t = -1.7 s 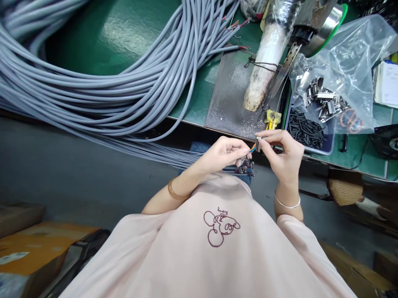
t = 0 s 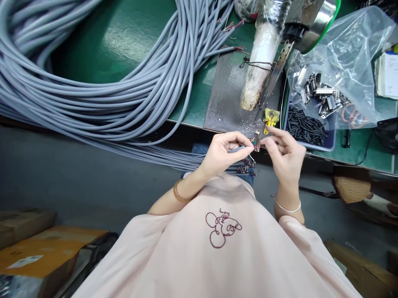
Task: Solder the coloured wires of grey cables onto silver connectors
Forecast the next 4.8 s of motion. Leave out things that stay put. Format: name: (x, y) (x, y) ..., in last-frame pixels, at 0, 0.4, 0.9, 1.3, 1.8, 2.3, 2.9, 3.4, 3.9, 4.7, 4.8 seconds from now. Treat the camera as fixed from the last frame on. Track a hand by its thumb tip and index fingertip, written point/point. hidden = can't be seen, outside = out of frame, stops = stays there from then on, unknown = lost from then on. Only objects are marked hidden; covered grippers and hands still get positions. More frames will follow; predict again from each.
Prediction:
grey cable with coloured wires: (241, 148) (241, 148) (238, 136) (239, 134) (242, 140) (238, 134) stops
silver connector: (257, 141) (257, 143) (252, 129) (253, 125) (255, 132) (254, 128) (254, 121) stops
thin solder wire: hidden hidden hidden hidden (278, 108) (277, 105) (275, 102) (275, 99) stops
left hand: (255, 149)/(251, 149) (255, 151)/(249, 152) (252, 136)/(243, 137) (253, 133)/(242, 135) (260, 144)/(249, 143) (254, 135)/(243, 136) (252, 129)/(244, 131) stops
right hand: (264, 140)/(263, 132) (259, 142)/(256, 134) (260, 142)/(261, 141) (262, 145)/(266, 136) (254, 145)/(254, 141) (269, 140)/(272, 138) (259, 137)/(261, 138) (259, 133)/(260, 134) (257, 139)/(259, 141) (260, 135)/(259, 136) (259, 134)/(259, 134)

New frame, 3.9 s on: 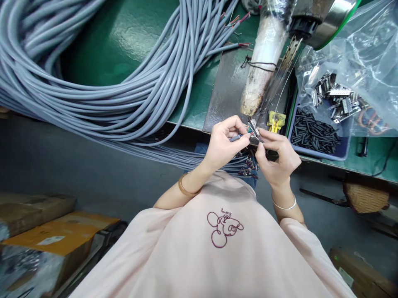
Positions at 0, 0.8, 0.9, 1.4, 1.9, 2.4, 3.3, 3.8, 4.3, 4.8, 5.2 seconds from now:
grey cable with coloured wires: (237, 137) (238, 136) (238, 136) (238, 135) (237, 134) (239, 141) (244, 161) (246, 156) (245, 150) (244, 150) (243, 154)
silver connector: (254, 128) (255, 127) (255, 127) (256, 126) (256, 125) (256, 131) (261, 159) (261, 152) (261, 140) (260, 139) (263, 144)
small black sleeve: hidden hidden hidden hidden hidden hidden hidden (323, 120) (265, 149) (265, 148) hidden
left hand: (250, 136)/(244, 138) (252, 135)/(246, 137) (251, 134)/(246, 136) (252, 133)/(246, 135) (252, 132)/(245, 134) (252, 140)/(247, 141) (249, 163)/(248, 164) (252, 158)/(249, 159) (258, 151)/(254, 152) (256, 150)/(253, 150) (253, 156)/(259, 154)
right hand: (258, 145)/(259, 148) (261, 141)/(260, 142) (260, 140)/(260, 141) (259, 140)/(261, 141) (258, 138)/(259, 139) (262, 141)/(265, 141) unknown

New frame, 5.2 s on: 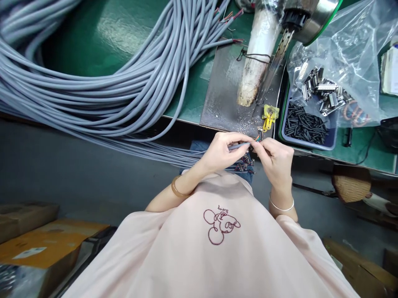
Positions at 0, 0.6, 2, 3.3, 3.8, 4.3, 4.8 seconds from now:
grey cable with coloured wires: (240, 146) (237, 147) (238, 123) (236, 119) (238, 123) (240, 118) (239, 117)
silver connector: (259, 136) (258, 138) (253, 119) (254, 115) (252, 119) (254, 117) (254, 116)
left hand: (250, 147)/(256, 145) (252, 152)/(252, 151) (250, 124)/(242, 126) (249, 120)/(242, 122) (249, 125)/(241, 126) (250, 122)/(242, 123) (249, 120)/(241, 121)
right hand: (255, 144)/(257, 153) (260, 140)/(257, 134) (259, 133)/(261, 135) (258, 126)/(258, 127) (286, 129)/(290, 121) (259, 130)/(261, 129) (258, 126)/(259, 126)

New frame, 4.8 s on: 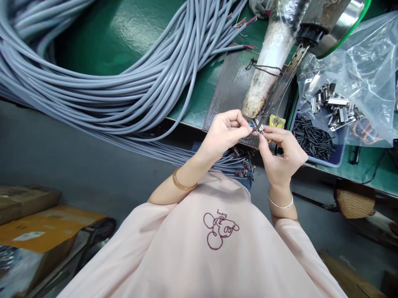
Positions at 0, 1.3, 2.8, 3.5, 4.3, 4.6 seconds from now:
grey cable with coloured wires: (243, 127) (241, 138) hidden hidden hidden hidden
grey cable with coloured wires: hidden hidden (222, 168) (250, 152) (250, 153) (246, 148)
thin solder wire: hidden hidden (308, 151) hidden hidden (289, 111)
left hand: (253, 131)/(245, 131) (252, 142)/(247, 143) (228, 174)/(230, 169) (256, 159)/(257, 153) (253, 159)/(257, 154) (248, 149)/(249, 151)
right hand: (262, 137)/(262, 138) (261, 145)/(262, 148) (314, 169)/(295, 160) (263, 150)/(260, 153) (264, 151)/(261, 155) (257, 154)/(255, 158)

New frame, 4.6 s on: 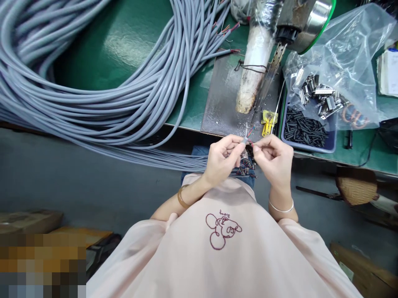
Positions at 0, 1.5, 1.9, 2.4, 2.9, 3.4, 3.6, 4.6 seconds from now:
thin solder wire: (279, 103) (274, 107) (275, 107) (275, 107) (275, 105) (276, 112) (276, 114) (278, 126)
left hand: (245, 144)/(246, 146) (254, 150)/(254, 145) (253, 150)/(252, 146) (254, 150)/(253, 147) (254, 150)/(250, 148) (253, 149)/(250, 149) (253, 150)/(248, 149) (247, 146)/(240, 151)
right hand: (254, 148)/(253, 151) (253, 145)/(254, 149) (255, 143)/(253, 145) (253, 144)/(254, 147) (255, 143)/(254, 143) (261, 142)/(256, 143) (254, 146)/(253, 149) (293, 142)/(284, 138)

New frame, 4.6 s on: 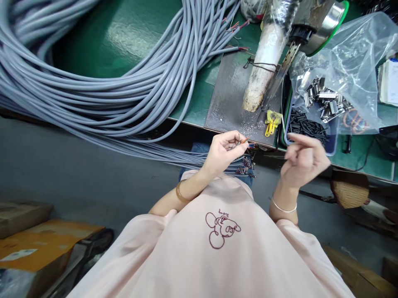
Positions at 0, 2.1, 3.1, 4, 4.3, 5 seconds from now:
grey cable with coloured wires: (243, 145) (223, 144) (250, 147) (245, 153) (242, 141) (242, 131)
silver connector: hidden hidden (279, 142) (254, 157) (264, 143) (260, 128)
thin solder wire: (284, 126) hidden hidden hidden (272, 139) (277, 116)
left hand: (251, 144)/(244, 149) (230, 146)/(225, 148) (256, 149)/(251, 151) (254, 157)/(248, 156) (250, 142)/(243, 143) (254, 133)/(245, 137)
right hand: (297, 143)/(289, 138) (331, 116)/(337, 110) (287, 138)/(291, 140) (255, 157)/(261, 159) (271, 146)/(278, 151) (264, 137)/(266, 140)

